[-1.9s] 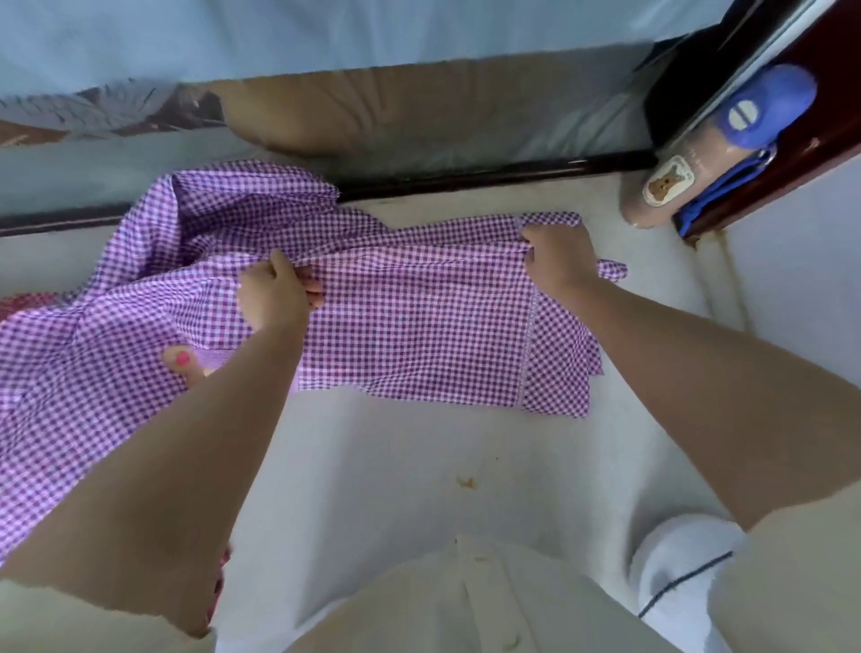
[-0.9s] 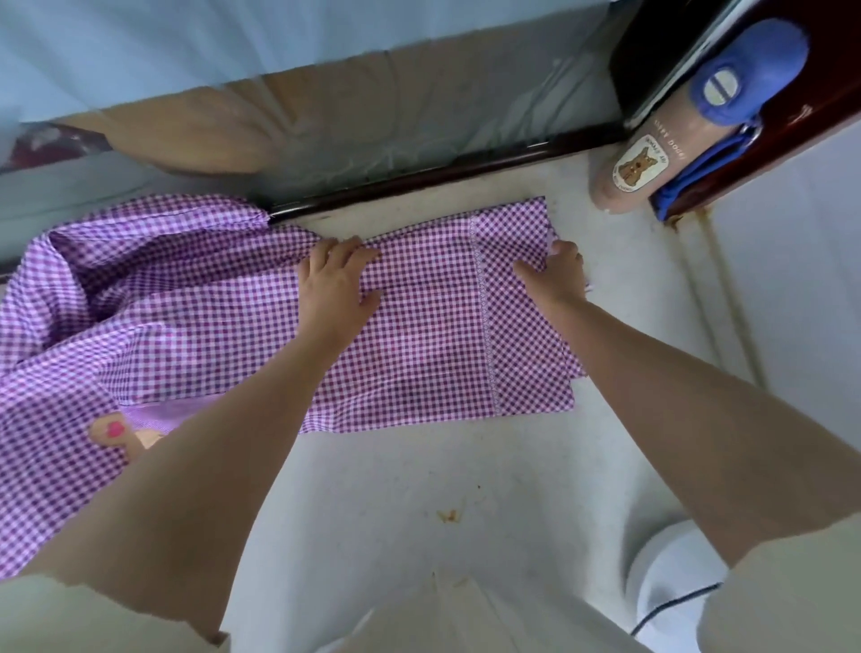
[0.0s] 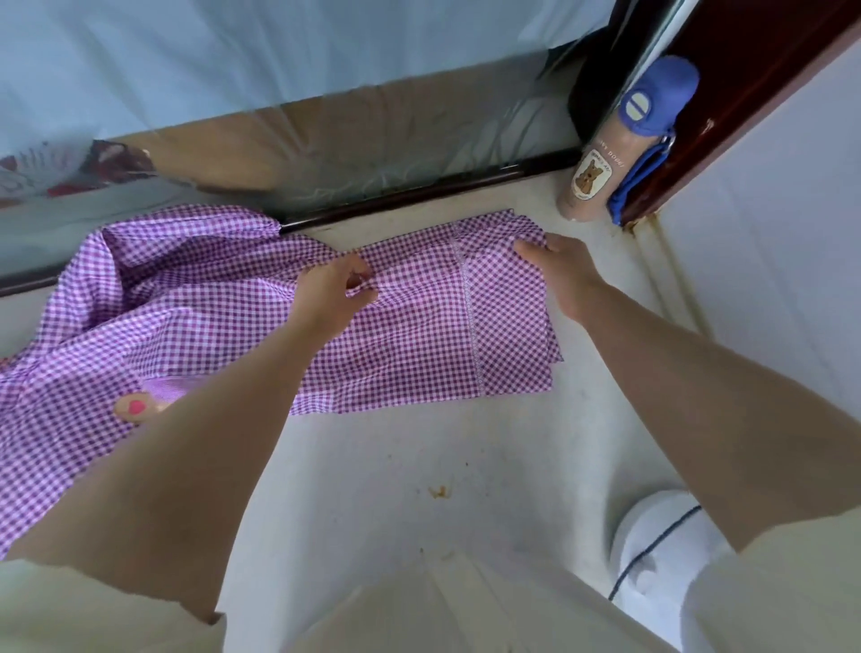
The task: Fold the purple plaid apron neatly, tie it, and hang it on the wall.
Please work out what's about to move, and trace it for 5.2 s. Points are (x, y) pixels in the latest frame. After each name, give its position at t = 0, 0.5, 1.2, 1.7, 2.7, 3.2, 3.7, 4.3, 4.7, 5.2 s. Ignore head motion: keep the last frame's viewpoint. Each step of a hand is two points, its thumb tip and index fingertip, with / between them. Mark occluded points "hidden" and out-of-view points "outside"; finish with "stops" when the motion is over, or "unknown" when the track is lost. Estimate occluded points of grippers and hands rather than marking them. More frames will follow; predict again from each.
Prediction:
purple plaid apron: (215, 330) (183, 356) (187, 329) (213, 308) (217, 351) (218, 360) (220, 350) (235, 381) (259, 384) (236, 408)
left hand: (376, 288)/(367, 278) (366, 335)/(349, 322) (322, 269)/(310, 277) (330, 251)/(322, 252) (349, 324)/(339, 323) (344, 312)/(340, 307) (350, 305)/(346, 300) (323, 350)/(317, 327) (195, 496)/(202, 538) (66, 557)/(64, 563)
right hand: (509, 243)/(510, 246) (533, 285)/(543, 288) (507, 292)/(518, 284) (494, 241)/(517, 231) (526, 322)/(539, 332) (509, 291)/(509, 255) (487, 282)/(490, 268) (416, 331)/(403, 307) (369, 336)/(367, 333) (305, 454)/(266, 386)

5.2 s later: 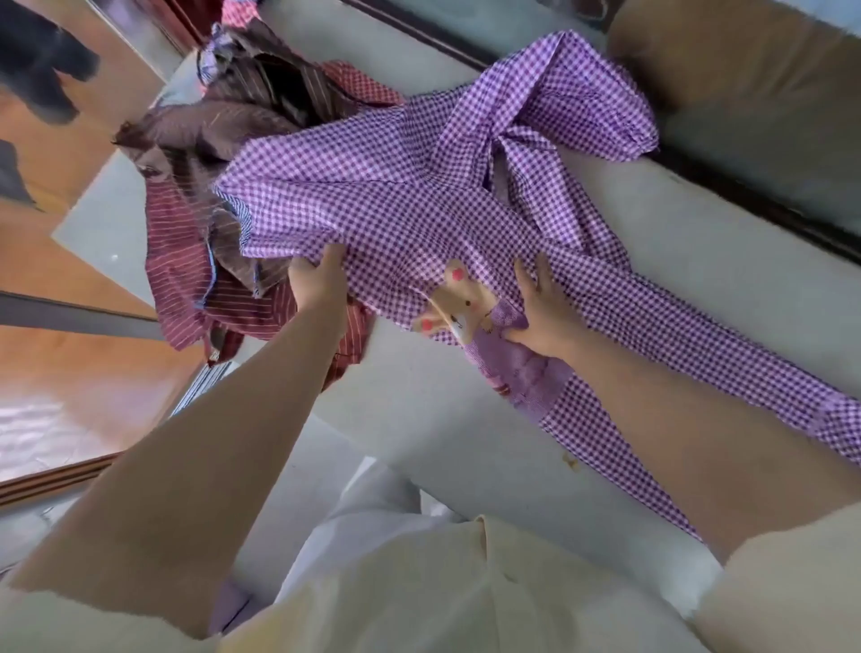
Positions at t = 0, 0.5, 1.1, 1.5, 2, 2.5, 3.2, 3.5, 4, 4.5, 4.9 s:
purple plaid apron: (504, 256) (492, 248) (491, 264) (480, 281) (485, 293) (461, 282) (419, 228) (418, 226) (371, 209) (395, 189) (389, 188)
left hand: (341, 250)/(330, 251) (297, 232)/(299, 229) (275, 212)/(283, 226) (286, 234)/(296, 239) (275, 236)/(264, 224) (272, 188)/(275, 169) (255, 131)/(236, 158) (241, 151)/(234, 171) (200, 123)/(205, 135) (167, 159)/(157, 184) (124, 153)/(139, 169)
right hand: (501, 334)/(521, 259) (489, 349)/(525, 265) (477, 357)/(515, 292) (455, 374)/(466, 321) (464, 369)/(475, 349) (382, 184)/(351, 147) (350, 153)/(351, 145) (331, 131)/(334, 120) (292, 88)/(292, 79) (268, 215)/(265, 150) (267, 208)/(264, 146)

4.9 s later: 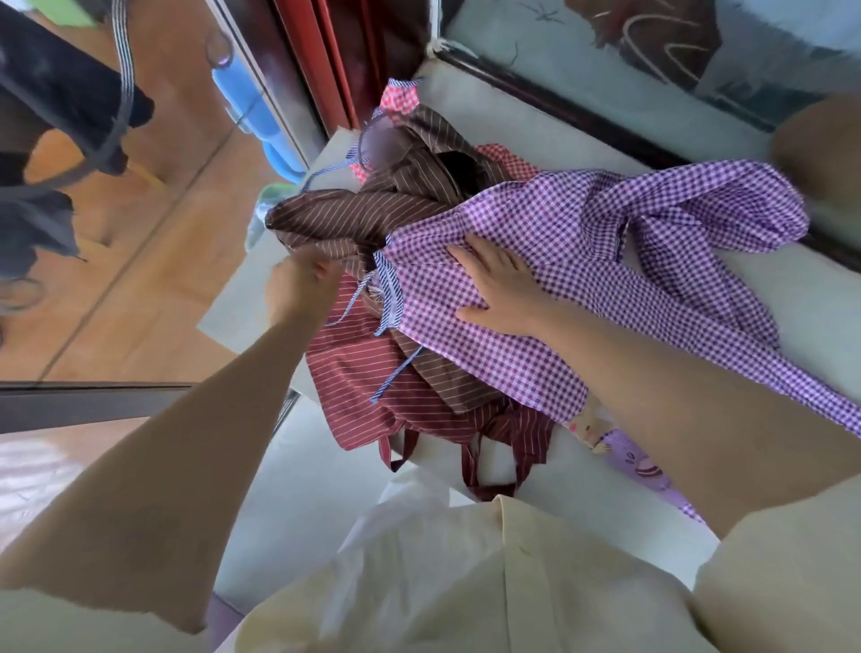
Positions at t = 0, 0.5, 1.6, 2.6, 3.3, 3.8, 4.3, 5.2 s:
purple plaid apron: (619, 299) (608, 301) (604, 308) (659, 340) (654, 358) (685, 371) (711, 377) (683, 361)
left hand: (327, 257)/(328, 269) (419, 378)/(384, 346) (360, 311)/(365, 317) (547, 339)/(559, 294) (616, 454)/(615, 393) (724, 442)/(732, 400) (781, 455)/(797, 415) (658, 355)/(652, 334)
right hand: (457, 306)/(454, 243) (423, 292)/(416, 277) (430, 311)/(428, 295) (587, 333)/(600, 306) (806, 542)/(845, 537) outside outside (779, 329)/(792, 324)

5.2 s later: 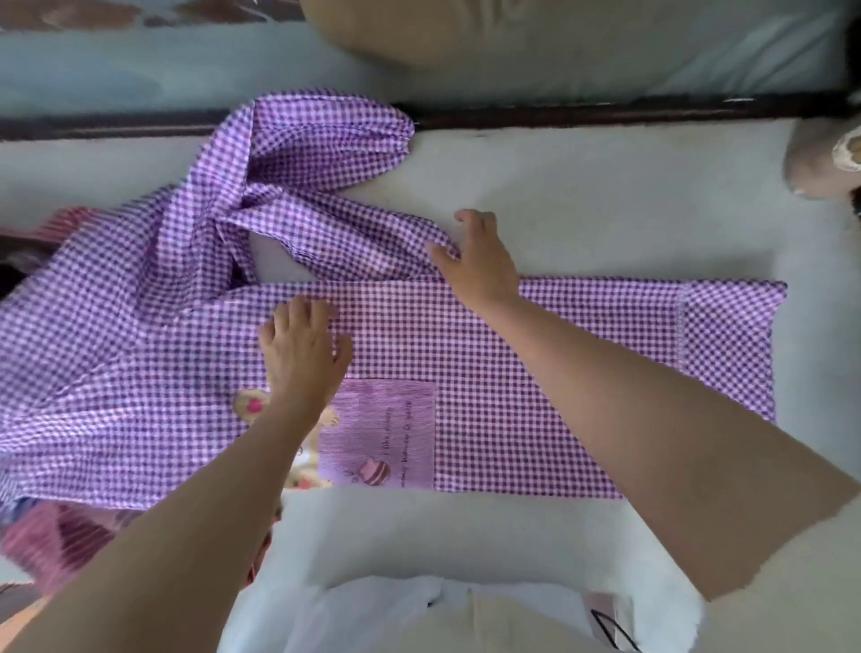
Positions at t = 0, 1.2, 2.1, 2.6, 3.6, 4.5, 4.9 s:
purple plaid apron: (363, 330) (280, 333) (283, 362) (272, 364) (299, 389) (276, 411) (264, 417)
left hand: (341, 337)/(323, 319) (193, 345)/(187, 310) (106, 396)/(125, 391) (102, 379)/(104, 386) (113, 444)/(112, 462) (72, 479)/(62, 485) (13, 484)/(53, 511)
right hand: (432, 244)/(457, 223) (236, 163)/(254, 167) (409, 345)/(430, 352) (333, 376)/(316, 334) (470, 415)/(473, 412) (394, 421)/(424, 384) (380, 428)/(387, 435)

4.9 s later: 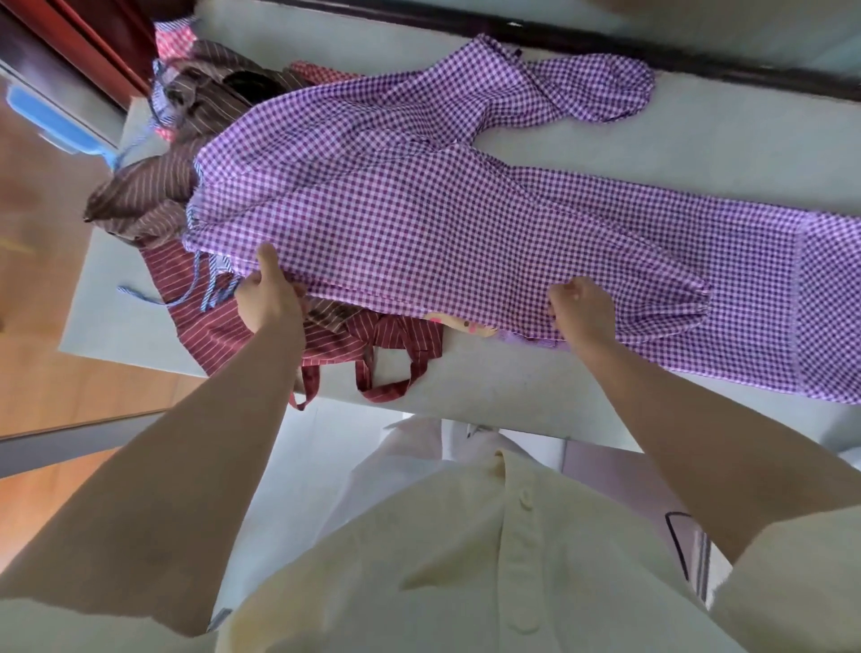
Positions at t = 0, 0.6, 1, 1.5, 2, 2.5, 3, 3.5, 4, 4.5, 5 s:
purple plaid apron: (478, 242) (492, 236) (499, 252) (496, 253) (489, 240) (485, 238) (512, 234) (514, 244) (461, 242) (459, 231) (470, 228)
left hand: (265, 246)/(288, 280) (300, 257)/(290, 272) (308, 255)/(279, 238) (473, 245)/(463, 205) (469, 241)/(465, 192) (456, 236)/(453, 189) (506, 292)/(492, 248) (496, 283)/(482, 243) (382, 195)/(378, 183) (344, 81)/(343, 60) (360, 72)/(366, 72)
right hand: (553, 287)/(552, 299) (645, 322)/(646, 326) (646, 299)/(700, 285) (586, 260)/(602, 230) (624, 260)/(661, 244) (625, 279)/(656, 254) (622, 295)/(635, 265) (593, 274)/(597, 238) (501, 181)/(505, 204) (469, 72)/(479, 33) (513, 90)/(524, 51)

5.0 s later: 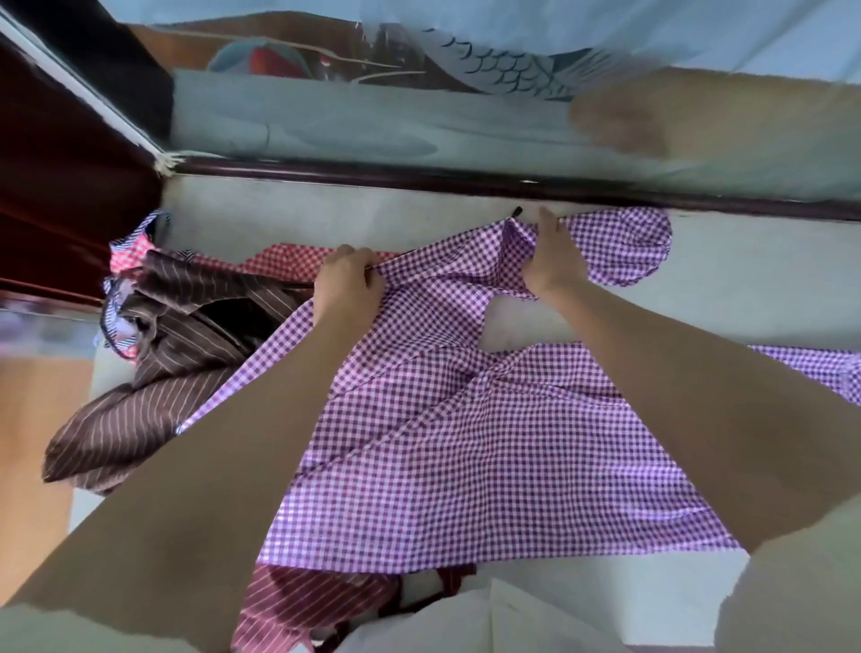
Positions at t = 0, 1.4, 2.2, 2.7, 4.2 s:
purple plaid apron: (511, 431) (584, 468) (584, 469) (564, 488) (566, 480)
left hand: (368, 270)/(373, 262) (454, 545)/(433, 547) (433, 520)/(429, 522) (319, 512)/(326, 531) (239, 581)/(158, 618)
right hand: (536, 259)/(542, 213) (679, 480)/(687, 496) (745, 532)/(791, 525) (581, 429)/(578, 400) (486, 542)/(497, 540)

